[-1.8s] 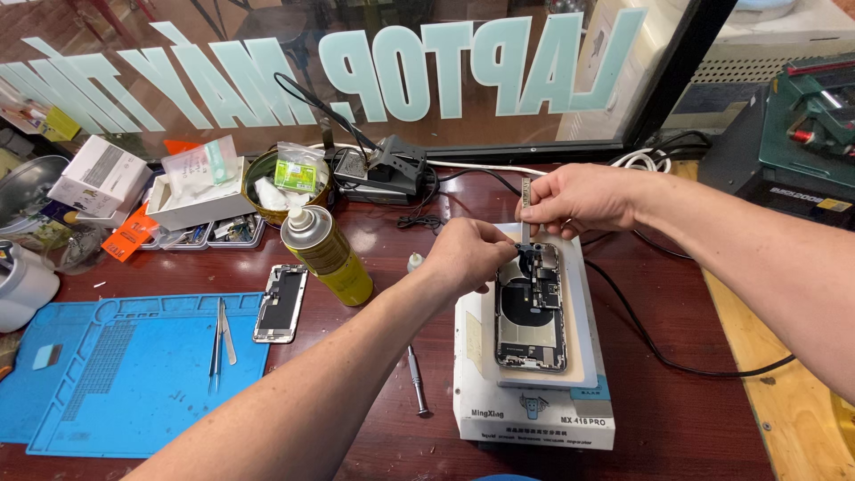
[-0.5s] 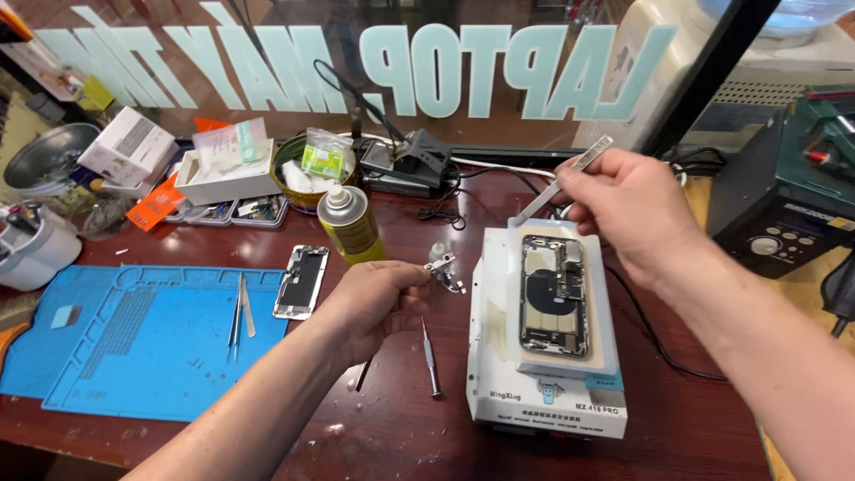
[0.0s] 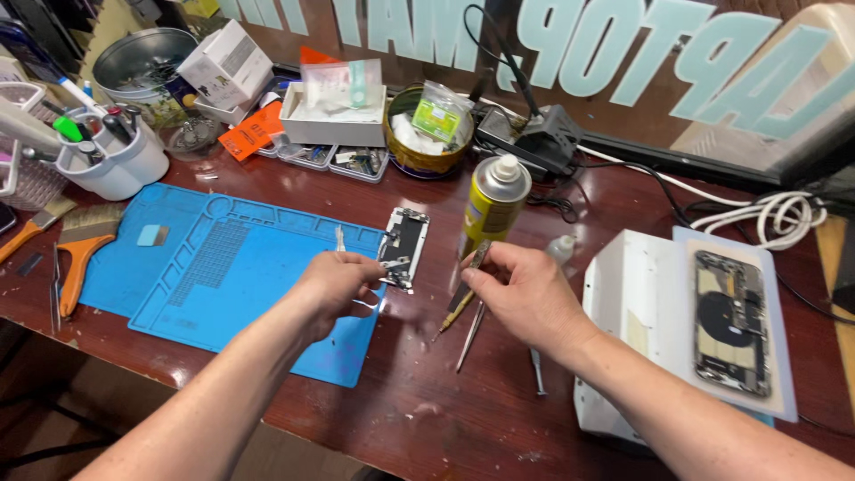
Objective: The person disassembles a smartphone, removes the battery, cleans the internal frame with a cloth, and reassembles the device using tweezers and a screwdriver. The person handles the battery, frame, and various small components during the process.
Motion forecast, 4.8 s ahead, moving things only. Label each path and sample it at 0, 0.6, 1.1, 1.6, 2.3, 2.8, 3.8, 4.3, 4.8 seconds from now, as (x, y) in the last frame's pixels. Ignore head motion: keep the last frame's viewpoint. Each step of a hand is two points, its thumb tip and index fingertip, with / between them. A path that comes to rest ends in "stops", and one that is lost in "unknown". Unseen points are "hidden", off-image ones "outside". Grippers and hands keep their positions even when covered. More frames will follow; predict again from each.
flat metal pry tool: (468, 278) (403, 251) (430, 253) (605, 261) outside outside (849, 406) (848, 405) (831, 384)
small phone flex cable component: (394, 270) (347, 203) (356, 208) stops
left hand: (381, 272)/(384, 278) (339, 195)/(340, 199) (339, 202)/(327, 203) (462, 296)/(453, 301) (702, 370)/(684, 355) (679, 349)/(664, 342) (722, 403)/(679, 285) stops
right hand: (468, 273)/(466, 265) (399, 249)/(401, 251) (429, 250)/(428, 255) (622, 257)/(610, 262) outside outside (839, 408)/(827, 391) (829, 408)/(816, 385) (834, 384)/(809, 365)

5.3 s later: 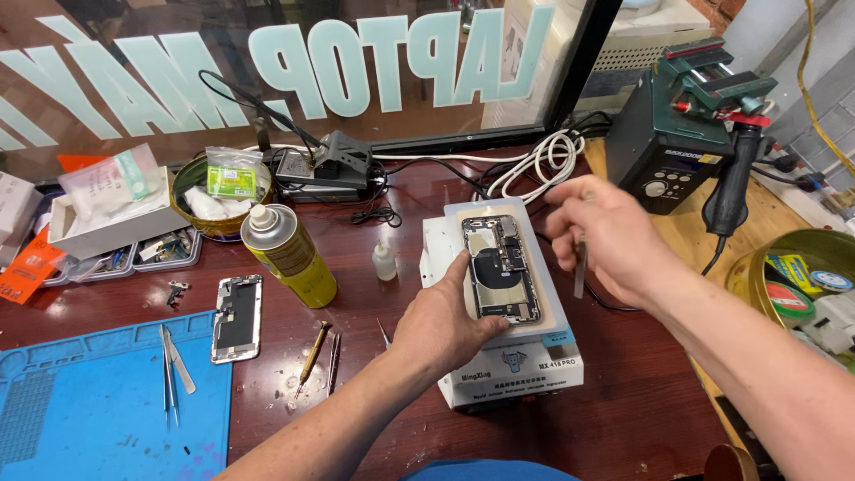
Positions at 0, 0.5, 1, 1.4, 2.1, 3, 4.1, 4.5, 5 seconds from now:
flat metal pry tool: (583, 254) hidden hidden hidden hidden (574, 239) (563, 284) (569, 288) (600, 277)
right hand: (562, 205)/(550, 197) (509, 268)/(492, 224) (506, 265)/(469, 233) (521, 254)/(511, 225) (512, 268)/(515, 267) (548, 258)/(540, 256) (522, 279)/(514, 259) (527, 272)/(518, 263) (585, 220)/(561, 237)

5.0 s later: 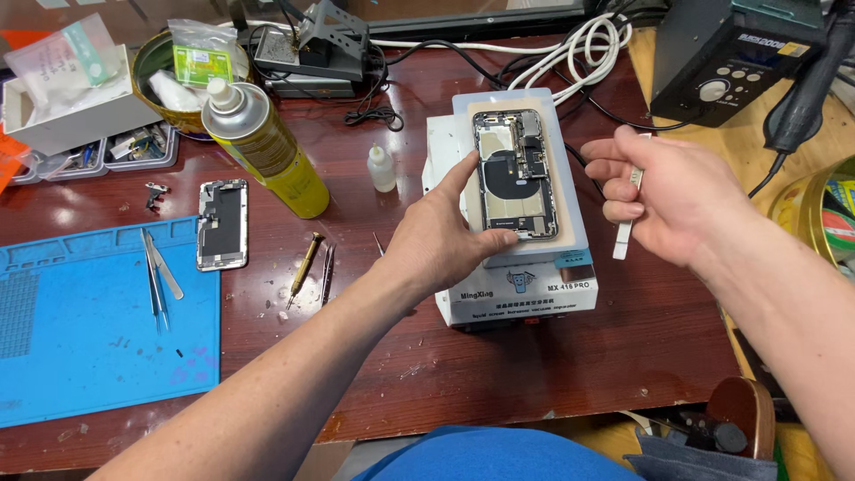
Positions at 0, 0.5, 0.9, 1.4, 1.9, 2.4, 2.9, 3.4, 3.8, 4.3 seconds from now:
flat metal pry tool: (631, 198) (595, 122) (581, 132) (580, 132) (567, 124) (564, 132) (625, 101) (621, 137) (591, 143) (585, 133)
left hand: (514, 243)/(465, 150) (514, 241)/(469, 145) (515, 242)/(470, 147) (515, 242)/(469, 148) (513, 241)/(469, 148) (512, 243)/(466, 149) (512, 242)/(464, 149) (504, 223)/(458, 154) (504, 249)/(461, 156) (506, 248)/(465, 154)
right hand: (625, 127)/(592, 149) (600, 107)/(595, 103) (582, 120)/(577, 119) (578, 121)/(574, 121) (562, 112)/(552, 119) (563, 115)/(551, 127) (621, 85)/(619, 82) (606, 124)/(613, 100) (575, 133)/(577, 106) (563, 127)/(557, 123)

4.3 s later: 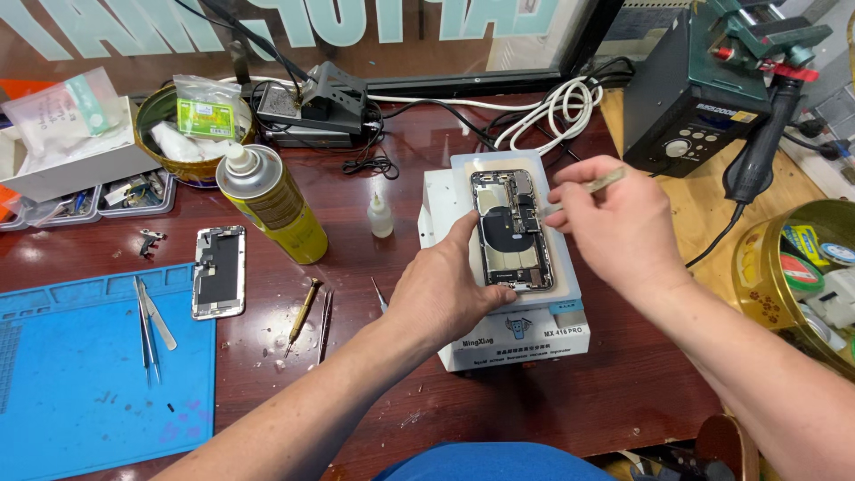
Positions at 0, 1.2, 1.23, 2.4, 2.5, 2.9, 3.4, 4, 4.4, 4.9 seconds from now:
flat metal pry tool: (580, 194) (573, 216) (573, 216) (583, 221) (577, 221) (570, 227) (565, 202) (576, 202) (579, 201) (600, 204)
right hand: (560, 189)/(553, 184) (548, 207)/(543, 189) (550, 205)/(545, 189) (567, 211)/(556, 200) (563, 214)/(556, 202) (551, 216)/(546, 204) (548, 196)/(548, 195) (559, 193)/(553, 195) (564, 189)/(553, 194) (599, 192)/(575, 199)

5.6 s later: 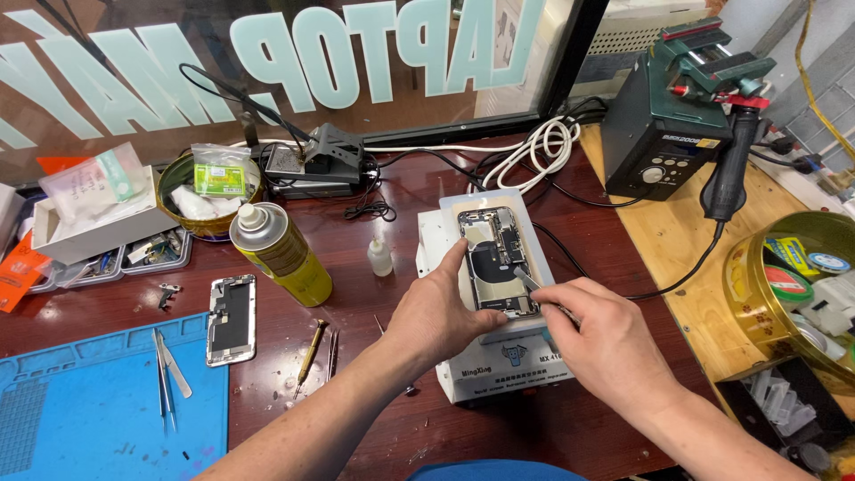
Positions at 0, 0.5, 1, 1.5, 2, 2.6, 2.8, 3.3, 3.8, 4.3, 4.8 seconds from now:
flat metal pry tool: (545, 295) (535, 287) (520, 277) (527, 247) (468, 239) (481, 241) (478, 240) (473, 240) (471, 239) (468, 237) (458, 243)
left hand: (503, 325)/(455, 237) (503, 326)/(455, 236) (503, 329)/(453, 240) (497, 288)/(452, 241) (455, 231)/(451, 248) (446, 224)/(451, 235) (451, 228)/(451, 241) (447, 225)/(452, 231) (442, 219)/(445, 232) (439, 216)/(444, 227) (431, 218)/(438, 228)
right hand: (545, 310)/(538, 292) (522, 293)/(527, 278) (522, 290)/(525, 278) (529, 268)/(532, 245) (478, 261)/(476, 232) (482, 255)/(478, 230) (486, 257)/(476, 236) (484, 254)/(475, 234) (486, 248)/(476, 234) (483, 243)/(473, 236) (473, 256)/(463, 247)

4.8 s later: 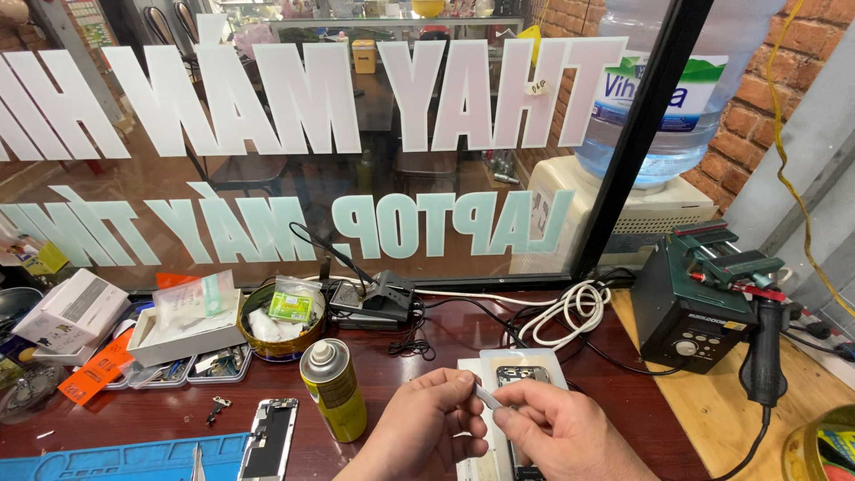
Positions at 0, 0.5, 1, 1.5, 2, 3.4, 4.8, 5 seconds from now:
opened smartphone frame: (522, 408) (522, 408) (522, 408) (522, 408) (522, 408) (461, 385) outside outside
flat metal pry tool: (492, 402) (478, 430) outside outside outside hidden outside hidden
left hand: (469, 376)/(475, 386) (469, 408)/(458, 411) (450, 470)/outside outside (363, 479)/(367, 478) (416, 357)/(462, 366) (153, 460)/(179, 441) outside/(105, 470)
right hand: (505, 418)/(496, 406) (489, 447)/(471, 434) outside outside outside (451, 428)/(487, 344) (205, 453)/(207, 411) outside/(104, 447)

